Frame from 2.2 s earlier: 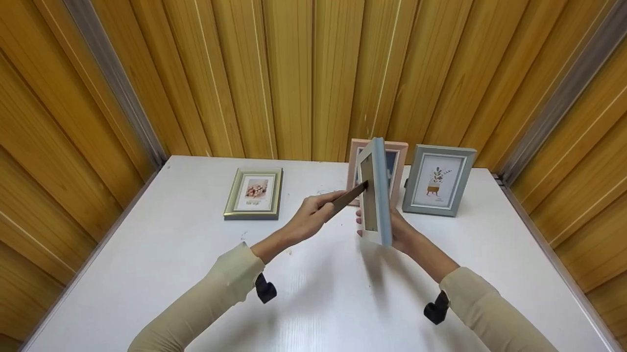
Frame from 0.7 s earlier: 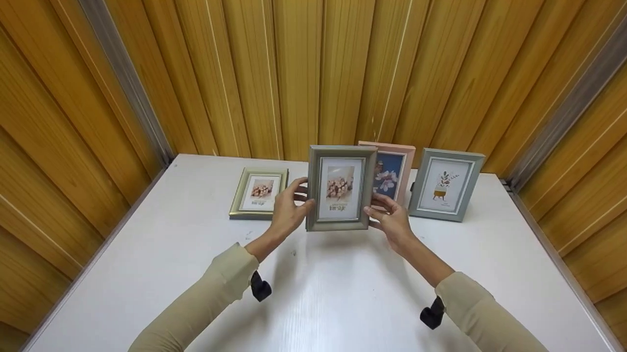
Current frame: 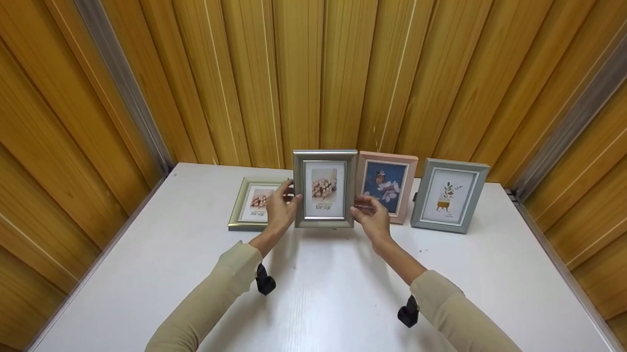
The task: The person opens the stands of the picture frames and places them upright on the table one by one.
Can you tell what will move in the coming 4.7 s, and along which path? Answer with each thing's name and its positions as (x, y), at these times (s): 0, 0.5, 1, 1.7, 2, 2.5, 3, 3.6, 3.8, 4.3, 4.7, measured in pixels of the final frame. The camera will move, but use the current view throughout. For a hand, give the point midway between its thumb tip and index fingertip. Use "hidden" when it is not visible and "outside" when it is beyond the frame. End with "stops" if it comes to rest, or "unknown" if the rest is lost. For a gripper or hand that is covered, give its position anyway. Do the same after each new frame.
left hand: (302, 191) (302, 184) (304, 183) (267, 199) (239, 211) (241, 216) (239, 225) (240, 229) (239, 228) (251, 226) unknown
right hand: (359, 208) (352, 205) (351, 207) (339, 224) (304, 230) (284, 230) (292, 229) (294, 228) (295, 228) (306, 226) unknown

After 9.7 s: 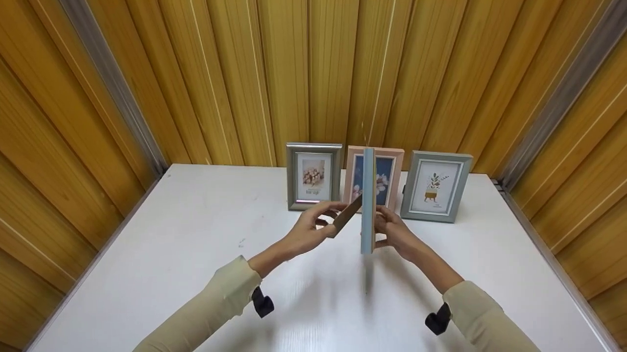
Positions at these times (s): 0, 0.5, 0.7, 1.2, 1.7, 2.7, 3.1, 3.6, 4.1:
pale green-gold picture frame: (369, 200) (357, 202) (355, 202) (354, 204) (344, 206) (311, 207) (285, 209) (251, 199) hidden
left hand: (348, 220) (339, 209) (335, 209) (331, 215) (324, 213) (288, 211) (263, 213) (231, 205) unknown
right hand: (374, 216) (380, 215) (383, 214) (387, 214) (379, 217) (349, 227) (322, 229) (287, 222) unknown

